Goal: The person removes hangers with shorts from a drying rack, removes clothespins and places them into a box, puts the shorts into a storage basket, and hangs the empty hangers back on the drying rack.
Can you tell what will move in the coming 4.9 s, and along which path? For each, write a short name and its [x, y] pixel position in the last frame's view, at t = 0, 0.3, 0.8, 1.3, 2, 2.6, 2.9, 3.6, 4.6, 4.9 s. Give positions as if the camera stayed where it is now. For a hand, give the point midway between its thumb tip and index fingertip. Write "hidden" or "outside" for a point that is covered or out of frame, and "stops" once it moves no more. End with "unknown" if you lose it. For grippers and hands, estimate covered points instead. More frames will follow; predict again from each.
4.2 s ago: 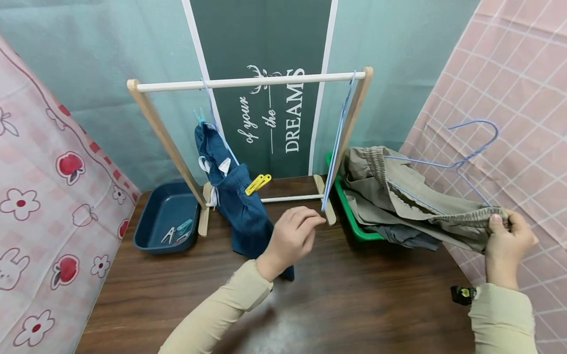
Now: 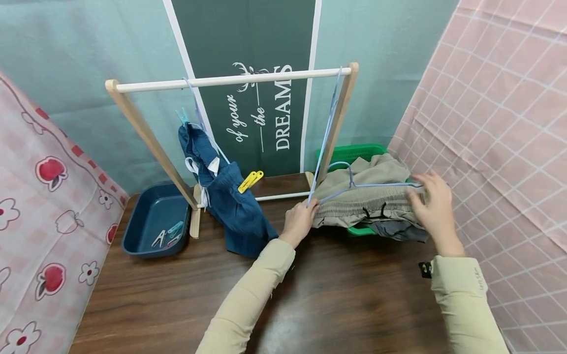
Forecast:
khaki shorts: [368, 197] [369, 195] [377, 196] [382, 193] [383, 187] [378, 195] [372, 196] [379, 198] stops
light blue wire hanger: [359, 191] [373, 196] [404, 183] [445, 178] [443, 178] [409, 180] [398, 180] [404, 174] [429, 164] [406, 164]
left hand: [325, 207] [329, 203] [334, 189] [325, 211] [284, 234] [183, 164] [154, 144] [156, 142] [159, 147] [160, 148]
right hand: [425, 183] [413, 195] [443, 199] [471, 206] [460, 209] [421, 197] [407, 189] [417, 179] [474, 231] [457, 243]

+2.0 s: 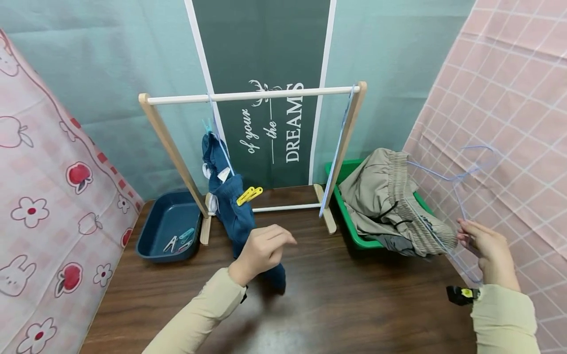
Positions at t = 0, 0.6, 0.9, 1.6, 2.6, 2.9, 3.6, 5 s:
khaki shorts: [390, 199] [385, 205] stops
light blue wire hanger: [450, 192] [416, 192] [404, 192] [409, 187] [427, 175] [408, 175] [336, 158] [319, 156]
left hand: [293, 240] [201, 171] [174, 152] [176, 150] [178, 154] stops
right hand: [468, 223] [428, 210] [414, 201] [423, 191] [477, 241] [461, 253] [355, 167] [336, 175]

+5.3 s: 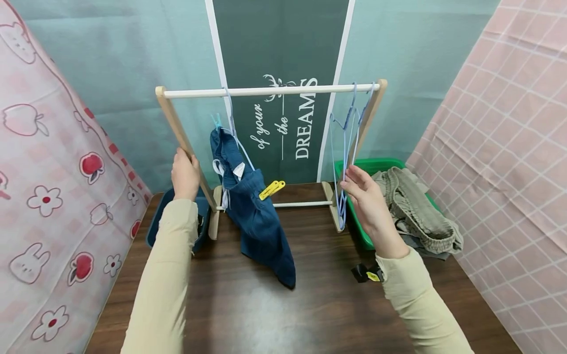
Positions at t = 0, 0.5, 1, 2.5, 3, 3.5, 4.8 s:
dark blue drawstring shorts: [254, 211] [254, 211] [254, 211] [254, 196] [278, 205] [318, 218] [392, 237]
light blue wire hanger: [235, 137] [235, 137] [235, 137] [244, 134] [294, 147] [343, 166] [471, 203]
teal clothespin: [217, 121] [217, 121] [217, 121] [206, 105] [250, 102] [292, 103] [378, 161]
yellow clothespin: [272, 189] [272, 189] [272, 189] [288, 203] [333, 227] [376, 246] [501, 258]
right hand: [355, 172] [312, 161] [267, 156] [265, 162] [315, 180] [362, 201] [506, 220]

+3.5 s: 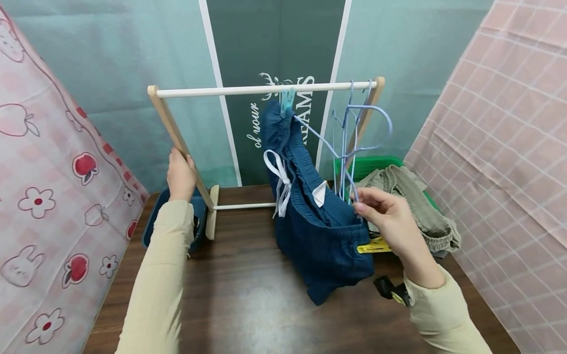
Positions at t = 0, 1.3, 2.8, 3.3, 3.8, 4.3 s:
dark blue drawstring shorts: [315, 218] [390, 237] [414, 261] [416, 254] [423, 228] [444, 191]
light blue wire hanger: [339, 165] [470, 202] [446, 220] [473, 205] [503, 175] [527, 125]
teal clothespin: [287, 101] [375, 160] [376, 193] [406, 166] [432, 127] [476, 69]
yellow clothespin: [373, 247] [500, 258] hidden [511, 282] [523, 257] [517, 213]
right hand: [359, 201] [505, 220] [482, 237] [507, 226] [538, 194] [549, 151]

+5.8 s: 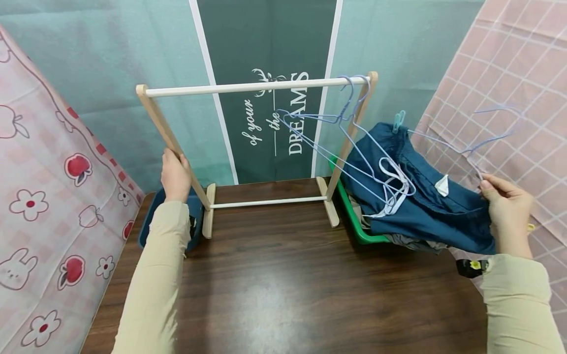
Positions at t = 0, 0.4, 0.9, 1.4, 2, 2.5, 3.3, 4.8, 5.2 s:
dark blue drawstring shorts: [421, 197] [419, 201] [418, 204] [416, 206] [418, 211] [417, 220] [414, 218] [410, 217] [409, 217]
light blue wire hanger: [461, 160] [453, 168] [449, 174] [444, 178] [444, 182] [427, 187] [413, 195] [406, 195] [407, 195]
teal clothespin: [399, 121] [402, 132] [392, 139] [391, 143] [373, 155] [355, 175] [345, 191] [337, 198] [336, 195]
yellow clothespin: [531, 228] [523, 236] [523, 237] [519, 240] [523, 232] [516, 222] [501, 214] [492, 212] [492, 213]
left hand: [181, 152] [182, 151] [184, 155] [195, 160] [271, 180] [312, 197] [351, 190] [340, 193] [335, 191]
right hand: [493, 175] [481, 181] [479, 186] [470, 183] [470, 184] [455, 188] [438, 195] [424, 191] [426, 191]

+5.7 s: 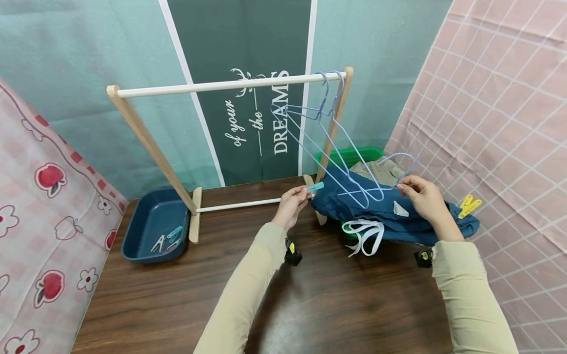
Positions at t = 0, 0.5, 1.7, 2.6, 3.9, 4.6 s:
teal clothespin: [315, 188] [280, 182] [177, 205] [173, 230] stops
left hand: [314, 189] [279, 184] [175, 208] [171, 230] [297, 202] [327, 200]

